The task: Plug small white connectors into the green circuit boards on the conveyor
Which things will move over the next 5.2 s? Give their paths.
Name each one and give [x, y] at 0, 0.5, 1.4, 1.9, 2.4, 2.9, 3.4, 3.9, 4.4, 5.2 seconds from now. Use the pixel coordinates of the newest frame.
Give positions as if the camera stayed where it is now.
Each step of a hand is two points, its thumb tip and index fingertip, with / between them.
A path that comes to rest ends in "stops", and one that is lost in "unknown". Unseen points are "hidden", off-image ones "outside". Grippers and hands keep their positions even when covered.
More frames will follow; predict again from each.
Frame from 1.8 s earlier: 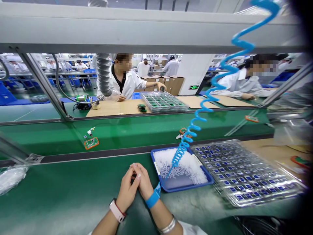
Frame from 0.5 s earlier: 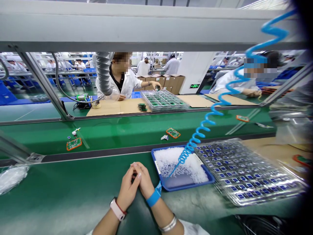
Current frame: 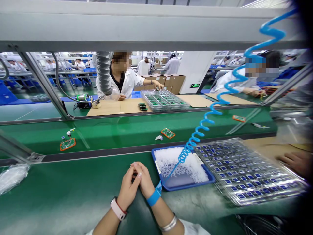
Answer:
green circuit board in orange frame: [168, 133] [168, 133] [168, 133] [168, 133] [168, 133] [135, 138] [138, 185] [140, 210] [133, 212] outside
left hand: [140, 173]/[142, 167] [140, 173]/[142, 167] [140, 173]/[142, 166] [138, 169]/[140, 168] [142, 141]/[141, 143] [134, 138]/[133, 142] [126, 154]/[124, 155] [133, 188]/[129, 171] [133, 186]/[131, 171] [134, 186]/[135, 179]
right hand: [134, 163]/[133, 168] [134, 163]/[133, 168] [134, 163]/[132, 167] [134, 163]/[132, 168] [144, 160]/[137, 160] [139, 160]/[134, 162] [140, 162]/[136, 167] [193, 176]/[195, 180] [180, 171]/[180, 175] [144, 177]/[144, 180]

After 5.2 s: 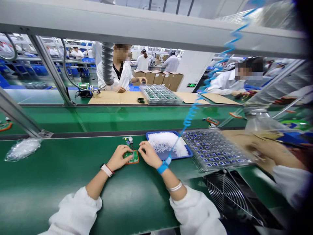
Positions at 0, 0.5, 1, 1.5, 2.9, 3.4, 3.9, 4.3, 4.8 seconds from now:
right hand: [141, 149]/[140, 152] [136, 151]/[135, 153] [135, 152]/[135, 155] [135, 152]/[135, 155] [172, 149]/[173, 153] [162, 145]/[162, 148] [135, 151]/[135, 153] stops

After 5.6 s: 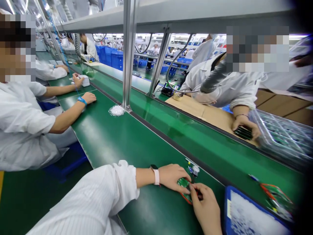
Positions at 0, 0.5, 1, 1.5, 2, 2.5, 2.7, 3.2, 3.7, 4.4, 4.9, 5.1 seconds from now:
green circuit board in orange frame: [186, 188] [209, 195] [219, 200] [225, 205] [312, 159] [201, 137] [186, 129] stops
green circuit board in orange frame: [276, 194] [276, 194] [276, 194] [276, 194] [276, 194] [276, 194] [276, 194] [276, 194] [218, 143] [232, 148] [259, 209] [232, 212]
left hand: [188, 196]/[190, 182] [185, 202]/[191, 184] [185, 202]/[192, 185] [186, 203]/[192, 187] [208, 142]/[200, 133] [182, 134]/[179, 125] [209, 155]/[196, 149] [190, 145]/[186, 141] [200, 148]/[189, 137] [196, 143]/[190, 134] [197, 186]/[200, 171] [185, 194]/[196, 183]
right hand: [189, 186]/[190, 188] [194, 187]/[191, 189] [193, 187]/[191, 188] [193, 187]/[190, 188] [226, 202]/[220, 194] [205, 192]/[202, 188] [203, 191]/[199, 188] [201, 191]/[197, 188] [199, 190]/[195, 189] [229, 203]/[226, 199] outside outside

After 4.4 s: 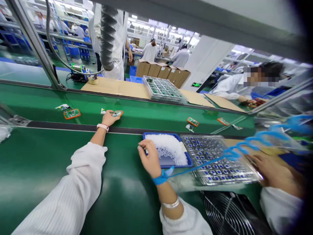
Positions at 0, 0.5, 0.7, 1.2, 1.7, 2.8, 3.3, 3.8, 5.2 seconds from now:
green circuit board in orange frame: [117, 114] [138, 150] [134, 160] [130, 161] [132, 164] [121, 170] [123, 170] [123, 166] [122, 167]
left hand: [119, 118]/[113, 112] [128, 149]/[126, 137] [124, 162]/[127, 148] [124, 165]/[129, 150] [124, 167]/[129, 152] [126, 160]/[126, 163] [126, 160]/[125, 161] [129, 172]/[127, 155] [127, 157]/[127, 159]
right hand: [141, 147]/[139, 145] [168, 150]/[168, 152] [164, 152]/[164, 155] [163, 154]/[163, 157] [164, 153]/[164, 157] [129, 161]/[129, 164] [129, 159]/[129, 163] [163, 157]/[163, 161] [130, 158]/[130, 161]

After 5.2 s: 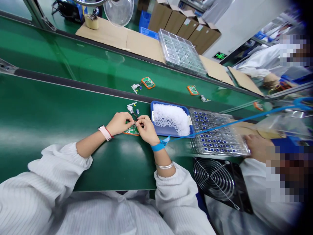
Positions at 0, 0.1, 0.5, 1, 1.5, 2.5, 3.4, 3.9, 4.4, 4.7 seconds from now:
green circuit board in orange frame: [132, 129] [132, 129] [132, 130] [134, 128] [101, 56] [60, 47] stops
green circuit board in orange frame: [148, 82] [148, 82] [148, 82] [148, 82] [148, 82] [126, 74] [131, 126] [132, 132] [134, 131] [134, 130]
left hand: [133, 123]/[133, 125] [134, 123]/[133, 125] [133, 123]/[133, 125] [132, 138]/[137, 121] [104, 71]/[91, 52] [115, 78]/[112, 81] [124, 133]/[123, 119] [131, 128]/[134, 125] [133, 124]/[132, 127] [133, 123]/[131, 126]
right hand: [136, 124]/[136, 127] [136, 124]/[136, 127] [136, 124]/[137, 127] [147, 120]/[145, 122] [160, 118]/[157, 119] [169, 124]/[168, 126] [167, 124]/[166, 127] [133, 124]/[132, 127] [135, 124]/[135, 127] [135, 124]/[135, 126]

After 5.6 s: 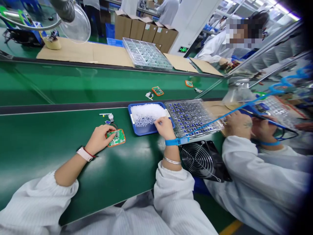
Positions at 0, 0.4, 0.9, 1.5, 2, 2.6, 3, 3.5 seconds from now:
green circuit board in orange frame: [116, 138] [116, 138] [115, 140] [115, 141] [116, 141] [116, 139] [94, 85] [79, 89]
left hand: [115, 134]/[115, 132] [115, 134]/[116, 132] [117, 133]/[118, 134] [114, 132]/[115, 136] [117, 135]/[118, 137] [122, 148]/[119, 132] [98, 91]/[87, 80] [109, 90]/[104, 92]
right hand: [156, 122]/[156, 125] [155, 124]/[155, 127] [120, 133]/[120, 136] [119, 132]/[120, 135] [119, 135]/[120, 137] [125, 128]/[124, 131] [148, 118]/[148, 120] [155, 121]/[155, 123]

